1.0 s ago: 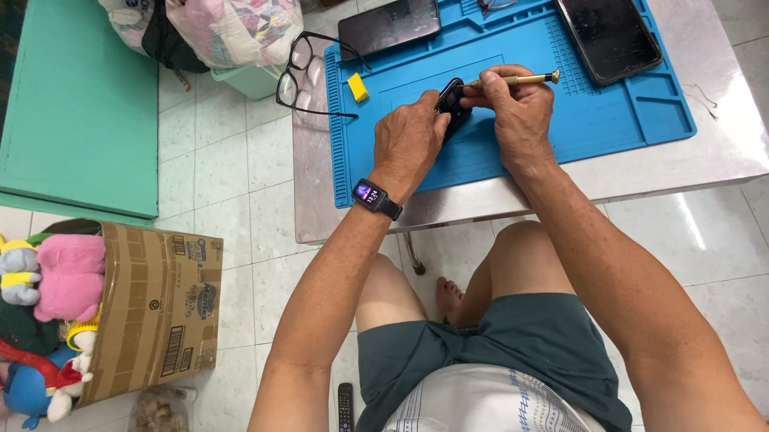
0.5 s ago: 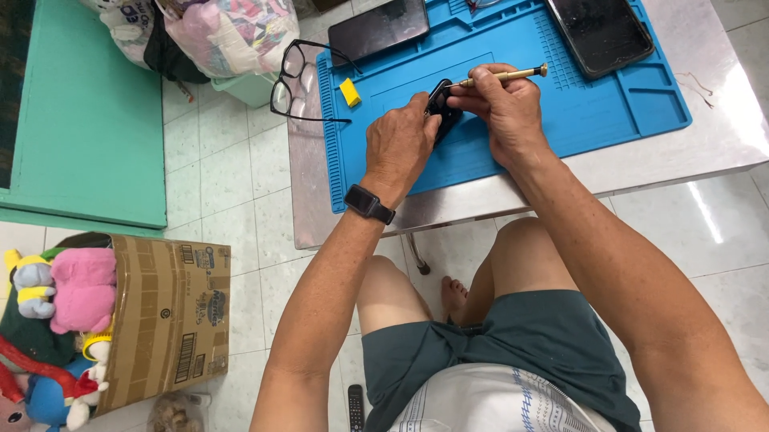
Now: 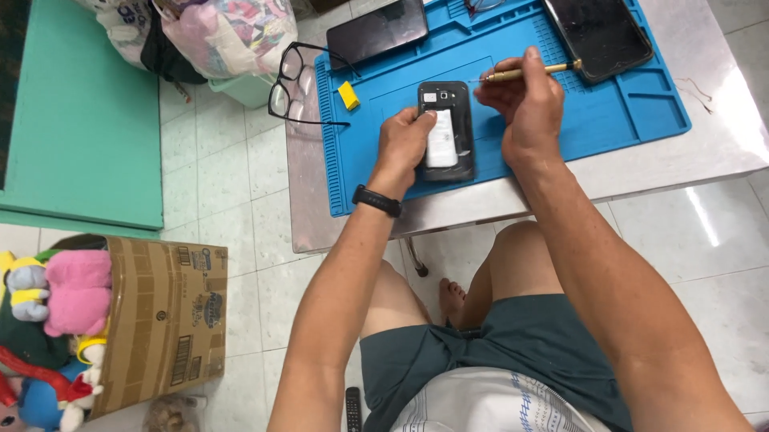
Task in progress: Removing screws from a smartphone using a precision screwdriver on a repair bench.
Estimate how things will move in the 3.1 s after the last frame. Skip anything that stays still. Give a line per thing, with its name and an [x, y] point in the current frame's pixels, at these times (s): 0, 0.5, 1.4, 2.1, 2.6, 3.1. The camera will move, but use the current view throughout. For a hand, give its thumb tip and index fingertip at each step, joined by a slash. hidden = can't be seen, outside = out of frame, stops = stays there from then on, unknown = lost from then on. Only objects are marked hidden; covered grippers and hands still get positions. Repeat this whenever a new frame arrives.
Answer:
gold precision screwdriver: [529, 72] [497, 58] [421, 53] [424, 63] [422, 66] [414, 66]
left hand: [432, 112]/[437, 110] [434, 123]/[431, 123] [411, 86]/[407, 101] [413, 86]/[409, 101] [412, 90]/[418, 97] [408, 95]/[422, 96]
right hand: [530, 53]/[495, 70] [485, 61]/[479, 37] [424, 42]/[417, 28] [428, 49]/[422, 40] [423, 52]/[420, 51] [407, 69]/[394, 38]

